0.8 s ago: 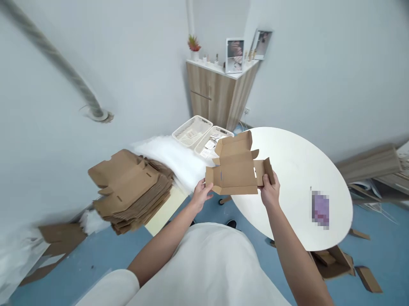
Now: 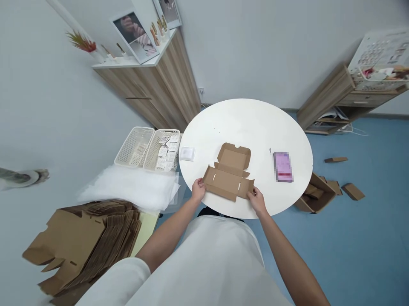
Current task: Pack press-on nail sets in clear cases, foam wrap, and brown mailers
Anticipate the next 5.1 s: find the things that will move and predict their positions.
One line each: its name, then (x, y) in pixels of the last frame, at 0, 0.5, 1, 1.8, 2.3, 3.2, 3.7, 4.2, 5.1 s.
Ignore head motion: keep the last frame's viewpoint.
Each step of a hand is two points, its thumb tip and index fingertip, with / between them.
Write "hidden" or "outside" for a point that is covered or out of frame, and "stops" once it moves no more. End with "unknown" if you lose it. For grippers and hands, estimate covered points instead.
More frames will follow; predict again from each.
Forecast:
brown cardboard mailer box: (228, 179) (226, 179) (226, 178) (227, 175) (223, 176) stops
left hand: (206, 186)/(203, 179) (209, 195)/(215, 185) (211, 189)/(220, 185) (217, 186)/(224, 169) (204, 186)/(197, 172) (206, 181)/(205, 176) (206, 179)/(206, 177) (205, 179)/(206, 177) (210, 196)/(211, 171)
right hand: (248, 193)/(249, 185) (247, 172)/(253, 166) (243, 168)/(243, 163) (231, 188)/(234, 170) (229, 193)/(230, 173) (224, 197)/(226, 174) (225, 199)/(226, 175) (226, 198)/(225, 175) (239, 194)/(246, 183)

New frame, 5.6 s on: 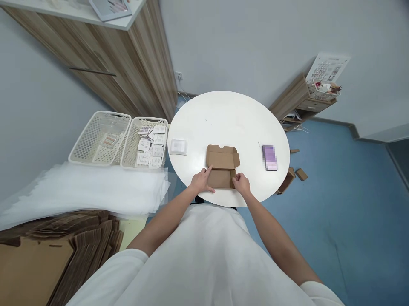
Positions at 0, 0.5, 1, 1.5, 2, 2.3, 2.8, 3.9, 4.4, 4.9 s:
brown cardboard mailer box: (222, 171) (226, 172) (229, 172) (239, 162) (238, 158) stops
white foam-wrapped packet: (178, 146) (178, 146) (178, 146) (178, 146) (178, 146) (178, 146) (180, 148) (232, 164) (235, 169) (235, 169)
left hand: (215, 193)/(212, 168) (220, 195)/(215, 170) (216, 184)/(211, 177) (228, 174)/(222, 170) (211, 173)/(206, 169) (184, 159)/(176, 154) (180, 154)/(174, 149) (226, 170)/(226, 164) (233, 176)/(232, 172) (218, 149)/(217, 154)
right hand: (234, 179)/(235, 178) (236, 182)/(240, 179) (242, 181)/(240, 177) (252, 174)/(248, 170) (252, 174)/(255, 167) (210, 161)/(209, 159) (185, 150)/(188, 148) (240, 171)/(239, 168) (239, 176)/(236, 172) (258, 151)/(250, 153)

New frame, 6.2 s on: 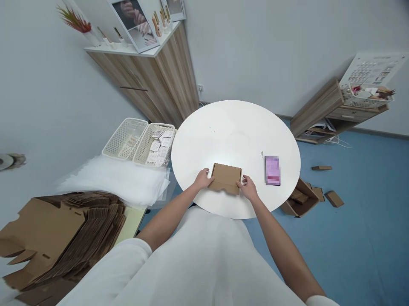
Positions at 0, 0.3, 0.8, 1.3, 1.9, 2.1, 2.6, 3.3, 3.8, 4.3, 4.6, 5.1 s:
brown cardboard mailer box: (226, 178) (226, 177) (226, 177) (227, 174) (225, 176) (225, 176) (225, 178) (224, 184) (222, 192) (222, 202) (221, 202) (279, 216)
left hand: (214, 178)/(209, 170) (214, 178)/(210, 171) (215, 182)/(214, 176) (219, 182)/(215, 169) (216, 173)/(213, 165) (216, 173)/(214, 165) (211, 172)/(212, 169) (210, 189)/(209, 182) (208, 190)/(205, 182) (209, 202)/(212, 192) (209, 196)/(211, 189) (271, 200)/(265, 195)
right hand: (238, 182)/(243, 175) (238, 182)/(242, 177) (236, 187)/(240, 179) (243, 178)/(242, 174) (240, 174)/(239, 169) (241, 173)/(238, 169) (241, 179)/(240, 172) (236, 195)/(236, 188) (238, 200)/(242, 194) (235, 207)/(241, 201) (236, 204)/(239, 198) (299, 223)/(294, 218)

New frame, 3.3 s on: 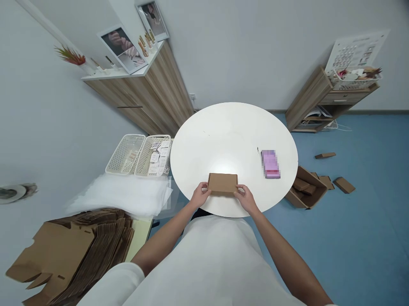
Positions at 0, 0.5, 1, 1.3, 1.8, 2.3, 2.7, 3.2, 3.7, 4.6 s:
brown cardboard mailer box: (223, 184) (223, 192) (224, 202) (223, 202) (282, 207) (369, 197) hidden hidden hidden hidden
left hand: (211, 190)/(209, 184) (209, 191)/(205, 185) (212, 203)/(213, 193) (211, 197)/(212, 190) (271, 193)/(266, 189) (347, 196)/(332, 190) (309, 197)/(299, 189) (255, 206)/(248, 195) (193, 216)/(191, 204) (151, 176)/(150, 171)
right hand: (236, 193)/(236, 186) (239, 198)/(243, 191) (237, 205)/(243, 199) (238, 201)/(241, 196) (303, 211)/(298, 208) (383, 229)/(380, 226) (357, 223)/(355, 217) (288, 196)/(285, 190) (217, 209)/(215, 201) (161, 171)/(160, 169)

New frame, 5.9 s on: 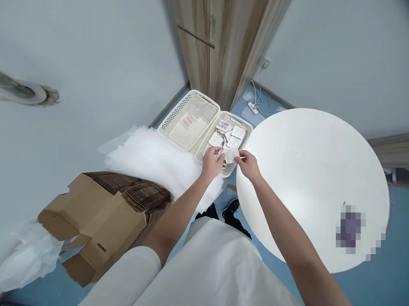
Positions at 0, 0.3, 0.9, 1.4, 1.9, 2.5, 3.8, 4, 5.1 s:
card of pink press-on nails: (230, 156) (263, 187) (315, 243) (311, 243) (290, 228) (251, 190) (250, 175) stops
left hand: (224, 155)/(222, 149) (265, 193)/(264, 184) (315, 242)/(309, 234) (312, 241)/(304, 228) (286, 238)/(283, 215) (246, 198)/(246, 182) (244, 185)/(243, 169) (243, 184)/(242, 169) (218, 188)/(216, 177)
right hand: (237, 156)/(236, 155) (263, 200)/(263, 188) (331, 260)/(334, 246) (324, 259)/(321, 237) (296, 244)/(299, 222) (254, 199)/(258, 186) (250, 188)/(258, 176) (252, 188)/(258, 177) (255, 195)/(251, 188)

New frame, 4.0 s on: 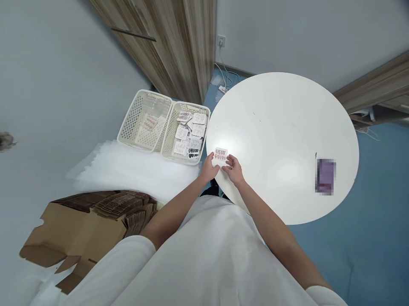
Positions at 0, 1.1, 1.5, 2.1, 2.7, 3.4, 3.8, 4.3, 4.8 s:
clear plastic case: (150, 122) (150, 122) (150, 122) (149, 123) (160, 129) (269, 190) (279, 201) (276, 202) (285, 202)
left hand: (217, 166)/(213, 153) (185, 177)/(181, 167) (154, 139)/(146, 132) (151, 131)/(150, 127) (152, 133)/(141, 127) (270, 196)/(264, 185) (280, 207)/(272, 196) (283, 202)/(279, 187) (281, 217)/(285, 191)
right hand: (223, 167)/(229, 155) (220, 172)/(218, 167) (164, 141)/(162, 136) (151, 129)/(155, 118) (165, 130)/(169, 122) (288, 191)/(280, 172) (299, 208)/(292, 194) (291, 210)/(289, 196) (297, 218)/(302, 198)

